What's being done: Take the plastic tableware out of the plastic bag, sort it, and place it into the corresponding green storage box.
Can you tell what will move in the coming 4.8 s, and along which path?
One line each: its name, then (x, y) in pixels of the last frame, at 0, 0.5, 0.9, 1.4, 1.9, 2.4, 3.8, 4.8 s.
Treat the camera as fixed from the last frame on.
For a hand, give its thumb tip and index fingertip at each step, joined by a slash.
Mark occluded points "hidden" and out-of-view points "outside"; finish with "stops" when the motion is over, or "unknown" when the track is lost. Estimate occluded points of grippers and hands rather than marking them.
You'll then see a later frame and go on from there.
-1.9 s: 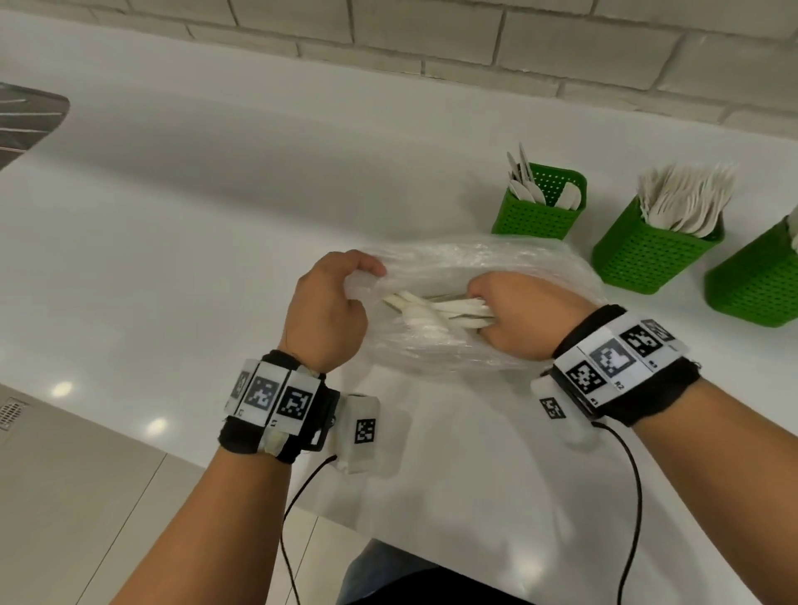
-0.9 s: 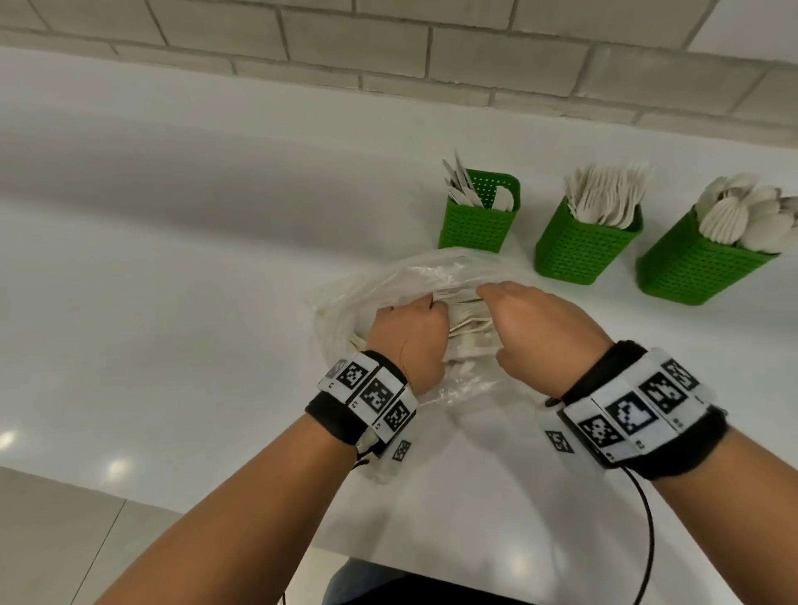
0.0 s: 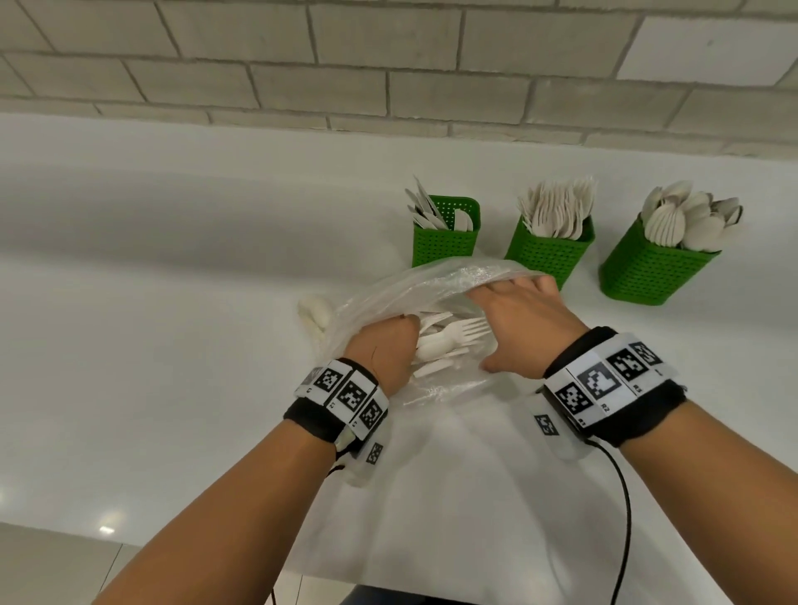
clear plastic bag of cutlery: (424, 324) (400, 324) (401, 341) (405, 336) stops
bunch of mixed white cutlery: (439, 341) (427, 333) (402, 310) (396, 307) (395, 302) (404, 288) (548, 284) (550, 272)
handful of white forks and knives: hidden hidden hidden hidden hidden (490, 235) (727, 261) hidden
left hand: (407, 353)/(413, 335) (403, 351)/(423, 326) (418, 344)/(414, 331) (418, 338)/(413, 320) (419, 341)/(422, 308) (438, 305)/(442, 285) (569, 256)/(573, 258) (569, 239)/(556, 241)
right hand: (473, 362)/(466, 293) (445, 345)/(449, 324) (454, 302)/(457, 306) (447, 299)/(454, 283) (415, 314)/(418, 288) (465, 241)/(464, 243) (726, 236)/(713, 234) (609, 344)/(597, 307)

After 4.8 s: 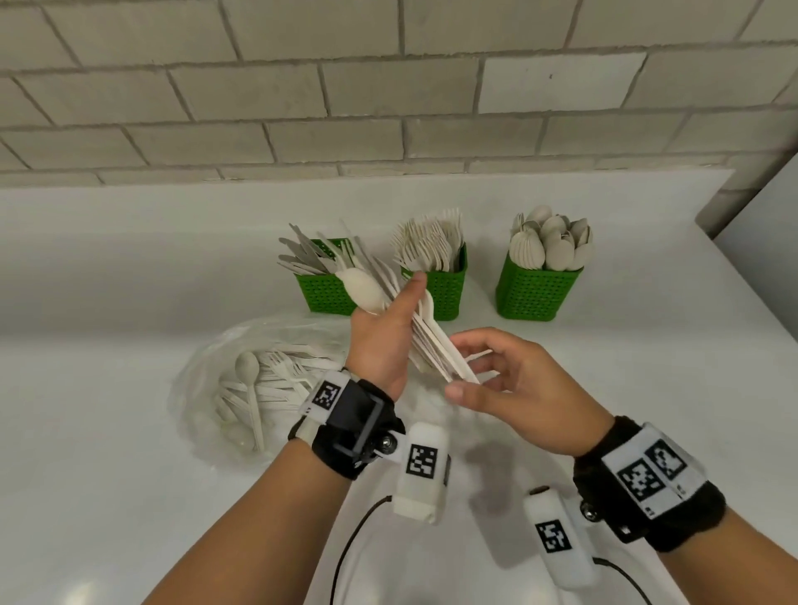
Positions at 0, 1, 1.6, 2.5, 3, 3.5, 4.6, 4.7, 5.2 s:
bunch of mixed white cutlery: (401, 314) (390, 320) (394, 323) (434, 348) (432, 347) (420, 352) stops
handful of white forks and knives: hidden hidden hidden hidden hidden (479, 361) (458, 343) (459, 344) (500, 330)
left hand: (422, 277)/(417, 279) (415, 290)/(409, 294) (426, 298)/(421, 305) (474, 351)/(475, 338) (462, 343)/(468, 325) (447, 327)/(447, 327) (431, 310)/(453, 322) (431, 311)/(453, 322) (433, 330)/(449, 319)
right hand: (444, 386)/(442, 346) (444, 376)/(445, 390) (440, 367)/(437, 374) (452, 330)/(453, 350) (456, 316)/(453, 347) (474, 318)/(462, 344) (428, 360)/(433, 367) (434, 360)/(439, 370) (470, 340)/(481, 361)

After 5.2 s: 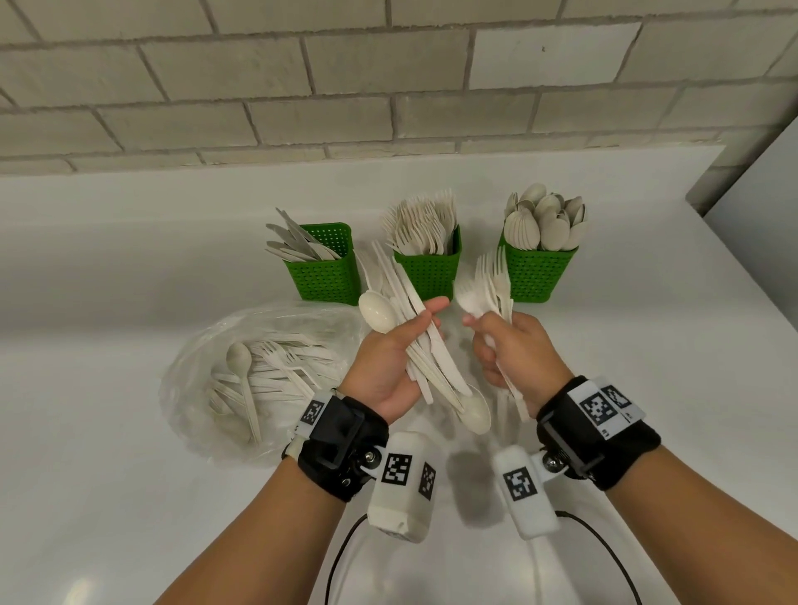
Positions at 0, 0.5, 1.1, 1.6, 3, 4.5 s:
bunch of mixed white cutlery: (411, 334) (392, 324) (407, 323) (402, 333) (415, 328) (427, 342)
handful of white forks and knives: (496, 312) (494, 314) (520, 300) (531, 295) (478, 295) (463, 342)
left hand: (429, 315)/(445, 303) (414, 308)/(429, 289) (442, 305)/(449, 320) (430, 300)/(452, 319) (436, 302)/(458, 313) (459, 350)/(469, 346)
right hand: (466, 323)/(478, 344) (463, 331)/(472, 335) (477, 315)/(471, 305) (473, 297)/(484, 304) (445, 315)/(448, 320) (469, 362)/(485, 353)

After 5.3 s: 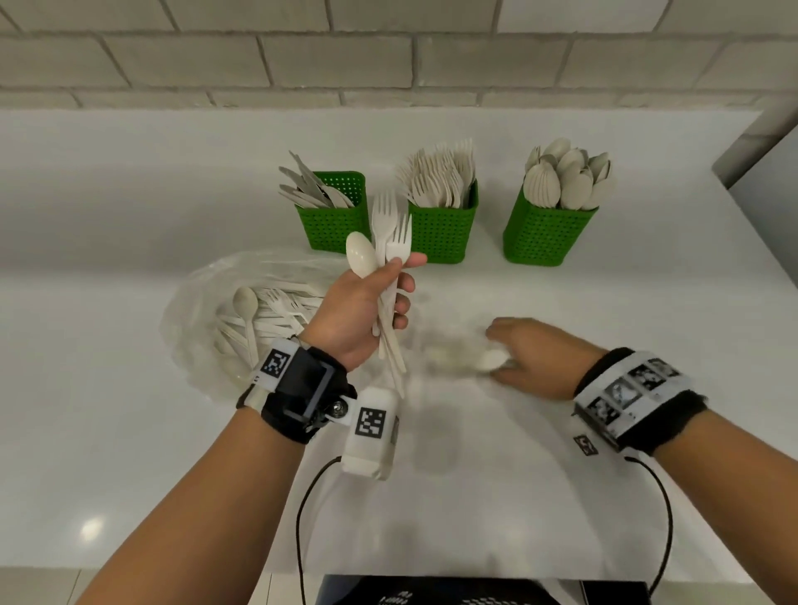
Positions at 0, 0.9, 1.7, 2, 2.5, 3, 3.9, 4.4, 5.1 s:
bunch of mixed white cutlery: (385, 281) (462, 277) (453, 288) (438, 286) (439, 290) (433, 295) (405, 301) (385, 306) (383, 297)
white plastic knives: hidden hidden hidden (468, 267) (475, 275) (539, 212) (490, 1) (363, 66) (315, 181)
left hand: (397, 261)/(421, 261) (494, 303)/(488, 277) (475, 326)/(479, 302) (475, 299)/(478, 288) (477, 305)/(480, 295) (468, 320)/(477, 309) (445, 316)/(442, 307) (424, 319)/(423, 312) (426, 305)/(426, 296)
right hand: (489, 373)/(485, 358) (440, 337)/(426, 302) (461, 337)/(453, 319) (457, 320)/(460, 316) (471, 276)/(478, 278) (494, 202)/(501, 214) (439, 18)/(429, 45) (327, 30)/(318, 79) (379, 214)/(397, 212)

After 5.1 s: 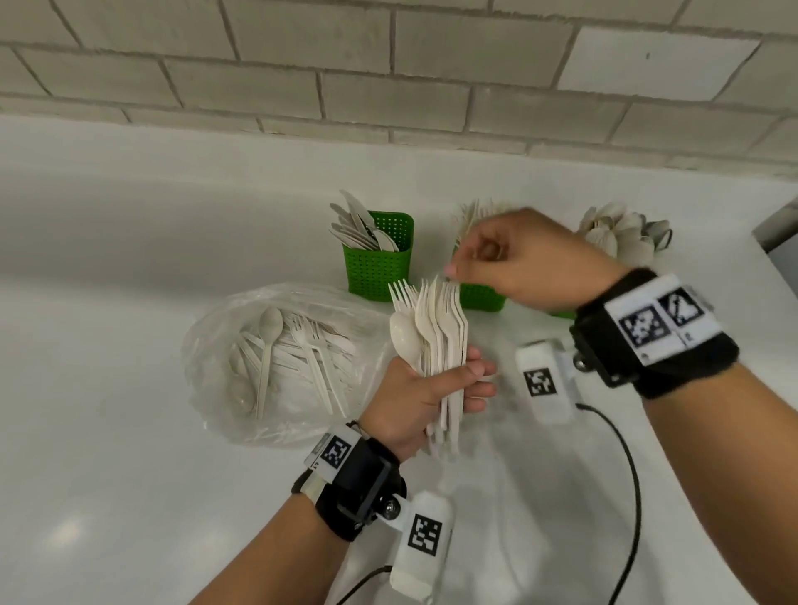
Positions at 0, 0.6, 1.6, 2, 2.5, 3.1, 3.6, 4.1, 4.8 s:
bunch of mixed white cutlery: (433, 352) (478, 362) (449, 351) (454, 339) (460, 331) (446, 327) (452, 321) (480, 328) (502, 349)
white plastic fork: hidden (517, 346) (619, 182) (521, 240) hidden hidden hidden hidden hidden
white plastic fork: hidden hidden (469, 339) (476, 327) (508, 295) (592, 193) (527, 234) hidden hidden
left hand: (479, 366)/(478, 355) (520, 368)/(531, 365) (489, 353)/(498, 353) (500, 342)/(505, 340) (503, 325)/(520, 330) (491, 328)/(501, 329) (500, 328)/(503, 328) (510, 354)/(510, 361) (526, 366)/(533, 384)
right hand: (442, 271)/(456, 267) (502, 332)/(517, 339) (656, 146)/(640, 168) (521, 246)/(528, 261) (523, 259)/(524, 280) (629, 166)/(637, 184) (527, 223)/(524, 210) (502, 268)/(495, 254) (578, 177)/(565, 189)

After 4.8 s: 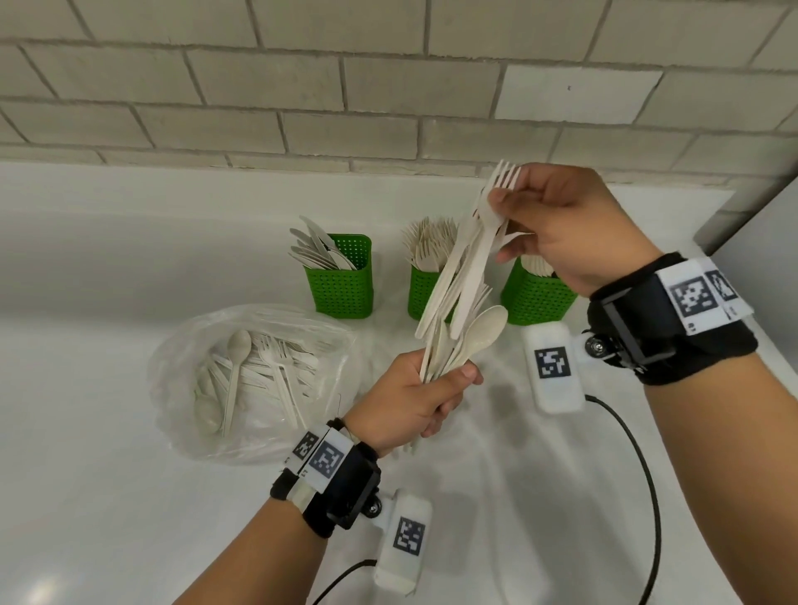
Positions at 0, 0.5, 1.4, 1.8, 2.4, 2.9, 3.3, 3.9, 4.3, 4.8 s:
bunch of mixed white cutlery: (446, 352) (421, 342) (396, 327) (394, 326) (399, 318) (407, 316) (430, 330) (424, 349) (411, 336) (408, 336)
small bunch of white forks: (471, 250) (514, 188) (477, 237) (486, 222) (457, 247) hidden hidden hidden hidden hidden
pair of white forks: hidden hidden hidden hidden hidden (411, 279) (444, 299) (472, 243) (466, 241) hidden
left hand: (469, 366)/(476, 383) (440, 359)/(445, 373) (418, 342)/(424, 354) (415, 338)/(422, 352) (423, 324)/(431, 337) (433, 325)/(449, 339) (439, 342)/(460, 358) (437, 353)/(432, 368) (432, 341)/(440, 351) (442, 342)/(451, 357)
right hand: (494, 194)/(485, 205) (568, 149)/(553, 158) (498, 187)/(492, 190) (518, 166)/(506, 170) (466, 247)/(462, 207) (425, 261)/(427, 253) (455, 263)/(457, 245) (499, 191)/(492, 191) (464, 215)/(459, 216) (413, 313)/(406, 311)

